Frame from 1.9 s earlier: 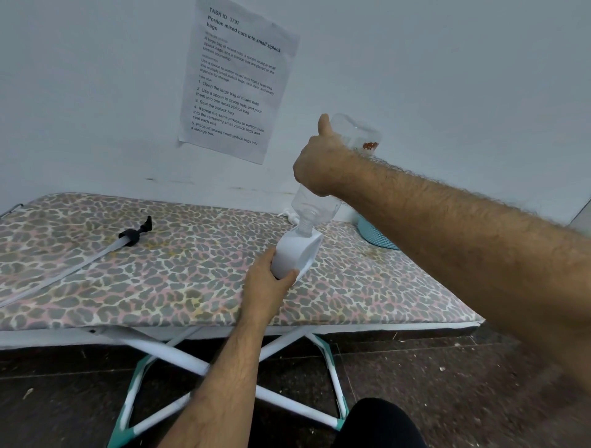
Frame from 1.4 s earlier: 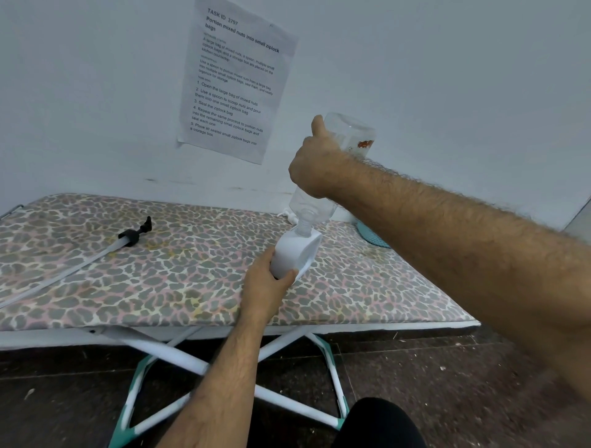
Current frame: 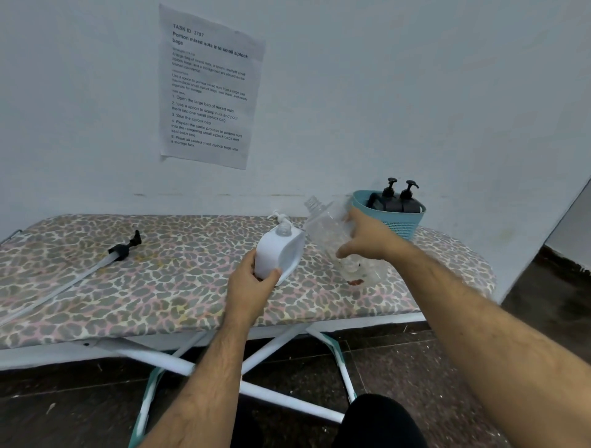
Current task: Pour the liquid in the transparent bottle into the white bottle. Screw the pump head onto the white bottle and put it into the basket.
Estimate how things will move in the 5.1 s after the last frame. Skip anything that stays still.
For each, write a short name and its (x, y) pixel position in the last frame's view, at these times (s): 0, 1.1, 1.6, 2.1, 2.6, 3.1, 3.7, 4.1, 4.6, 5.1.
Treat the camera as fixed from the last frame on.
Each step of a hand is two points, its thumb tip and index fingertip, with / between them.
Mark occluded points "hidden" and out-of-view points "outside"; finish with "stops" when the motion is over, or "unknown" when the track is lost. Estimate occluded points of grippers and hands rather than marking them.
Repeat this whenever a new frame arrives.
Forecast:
transparent plastic bottle: (344, 242) (390, 233) stops
white pump head: (280, 219) (280, 219) (280, 219) (280, 219) (280, 219) (278, 216) (294, 191) (308, 161) (288, 183) (279, 212)
left hand: (280, 267)/(266, 247) (281, 269)/(270, 251) (279, 266)/(260, 239) (276, 265)/(261, 242) (277, 266)/(263, 241) (275, 269)/(262, 244) (267, 262)/(253, 240) (264, 257)/(252, 235) stops
right hand: (334, 254)/(342, 220) (375, 240)/(408, 223) (375, 243)/(415, 227) (329, 224)/(328, 222) (293, 221)/(297, 217) (275, 218)/(284, 213) (290, 196)/(294, 192) (303, 169)/(311, 163) (285, 190)/(294, 184) (280, 219)/(282, 201)

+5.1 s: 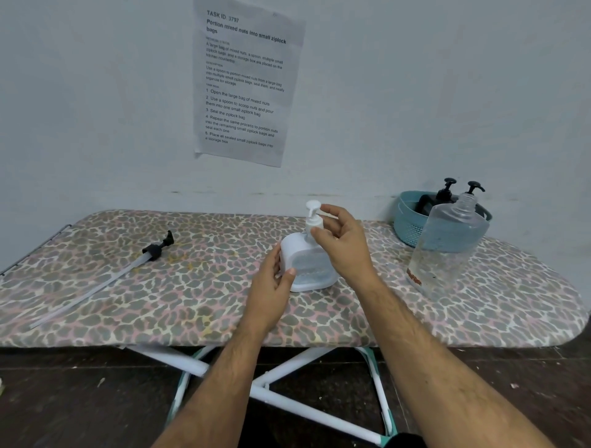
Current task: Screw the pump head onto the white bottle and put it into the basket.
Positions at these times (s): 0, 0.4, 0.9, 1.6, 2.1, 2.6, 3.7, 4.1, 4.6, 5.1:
right hand: (314, 228)/(318, 207) (313, 236)/(313, 223) (317, 231)/(316, 213) (307, 238)/(316, 228) (312, 237)/(317, 223) (317, 238)/(312, 229) (309, 237)/(317, 225) (308, 237)/(315, 228) (309, 236)/(313, 228) (308, 236)/(314, 223)

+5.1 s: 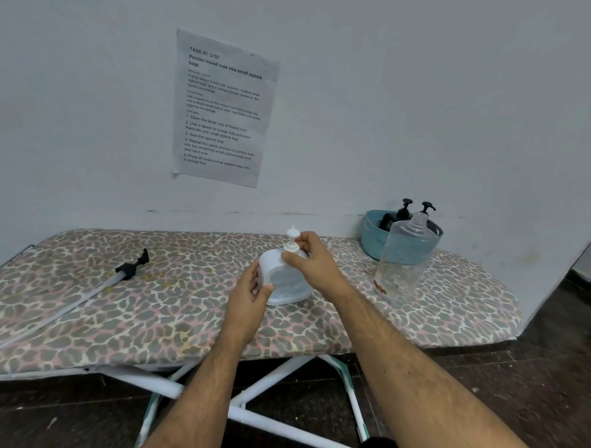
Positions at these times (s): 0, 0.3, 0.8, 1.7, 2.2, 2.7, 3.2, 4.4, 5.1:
white square bottle: (284, 276) (286, 277) (286, 277) (281, 277) (284, 278) (290, 274) (348, 209) (390, 212) (386, 223)
white pump head: (292, 240) (293, 241) (292, 242) (291, 241) (291, 244) (294, 240) (355, 171) (397, 191) (386, 206)
left hand: (273, 283)/(259, 257) (272, 284)/(258, 258) (272, 284)/(259, 259) (271, 285)/(259, 263) (273, 285)/(260, 263) (270, 274)/(268, 253) (325, 200)/(326, 195) (384, 183)/(385, 195) (381, 220)/(377, 203)
right hand: (284, 251)/(289, 239) (287, 253)/(291, 248) (285, 251)/(284, 248) (286, 246)/(292, 239) (287, 260)/(292, 243) (302, 270)/(304, 256) (355, 201)/(368, 193) (385, 209)/(404, 208) (393, 227)/(394, 227)

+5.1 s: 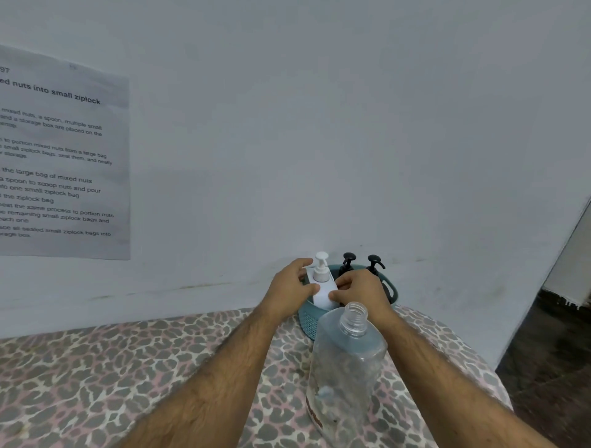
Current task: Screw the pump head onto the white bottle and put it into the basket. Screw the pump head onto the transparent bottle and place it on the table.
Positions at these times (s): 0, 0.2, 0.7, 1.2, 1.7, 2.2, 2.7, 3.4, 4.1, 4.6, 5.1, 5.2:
transparent plastic bottle: (345, 374) (345, 374) (345, 374) (345, 374) (345, 374) (345, 374) (345, 374) (347, 380) (248, 376) (30, 437) outside outside
left hand: (316, 289)/(311, 261) (319, 294)/(312, 262) (323, 297)/(311, 258) (321, 298)/(320, 269) (273, 321)/(259, 286) (142, 429)/(140, 365) outside outside/(261, 407) outside/(177, 380) outside outside outside
right hand: (333, 297)/(335, 296) (332, 297)/(334, 295) (338, 296)/(335, 284) (344, 294)/(335, 292) (333, 245)/(342, 267) (195, 363)/(220, 327) outside/(233, 442) (326, 396)/(384, 350) (230, 402)/(274, 344) outside/(62, 394) outside/(24, 402) outside/(21, 406)

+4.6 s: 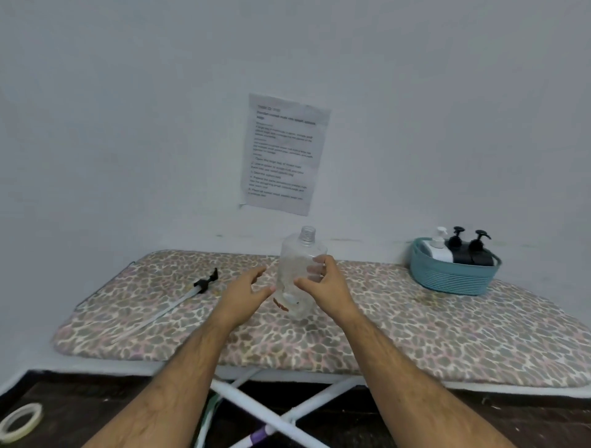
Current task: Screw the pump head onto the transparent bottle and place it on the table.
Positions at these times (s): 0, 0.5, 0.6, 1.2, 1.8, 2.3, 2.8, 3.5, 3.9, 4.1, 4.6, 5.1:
transparent plastic bottle: (300, 273) (282, 279) (282, 279) (279, 278) stops
black pump head with long tube: (201, 285) (202, 285) (202, 285) (212, 266) (241, 170) (251, 128) (269, 180) (283, 232) (278, 233) (279, 233) (278, 229) (281, 235)
left hand: (276, 284)/(265, 264) (219, 281)/(210, 271) (214, 282)/(203, 275) (216, 267)/(213, 264) (240, 175)/(238, 165) (247, 131)/(250, 123) (268, 186)/(265, 177) (281, 236)/(283, 224) (279, 238)/(277, 226) (281, 236)/(280, 224) (287, 226)/(288, 226) (275, 229)/(273, 217)
right hand: (296, 279)/(312, 259) (274, 283)/(293, 261) (275, 282)/(293, 262) (274, 281)/(293, 261) (275, 283)/(293, 266) (274, 281)/(291, 263) (274, 282)/(290, 265) (273, 284)/(292, 264) (274, 286)/(286, 263) (279, 283)/(286, 256) (286, 247)/(288, 243) (287, 249)/(288, 245)

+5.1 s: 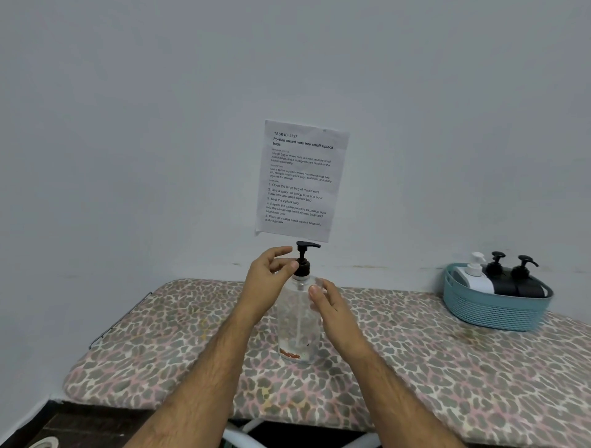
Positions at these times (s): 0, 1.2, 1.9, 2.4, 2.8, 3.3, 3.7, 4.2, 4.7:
transparent plastic bottle: (299, 317) (299, 317) (298, 316) (299, 318) (300, 318) (299, 319) (299, 318) (301, 315) (323, 302)
black pump head with long tube: (302, 266) (300, 264) (301, 263) (301, 264) (301, 263) (301, 264) (301, 264) (304, 264) (324, 252)
left hand: (296, 262)/(294, 248) (317, 268)/(305, 247) (314, 269)/(295, 243) (310, 266)/(297, 249) (313, 268)/(304, 266) (312, 271)/(307, 266) (309, 266)/(308, 267) (289, 297)/(281, 283) (311, 298)/(307, 278)
right hand: (310, 284)/(310, 277) (309, 286)/(313, 277) (309, 285)/(314, 277) (310, 282)/(314, 276) (312, 282)/(316, 275) (312, 283)/(314, 275) (313, 282)/(312, 276) (317, 281)/(326, 274) (341, 292)/(337, 289)

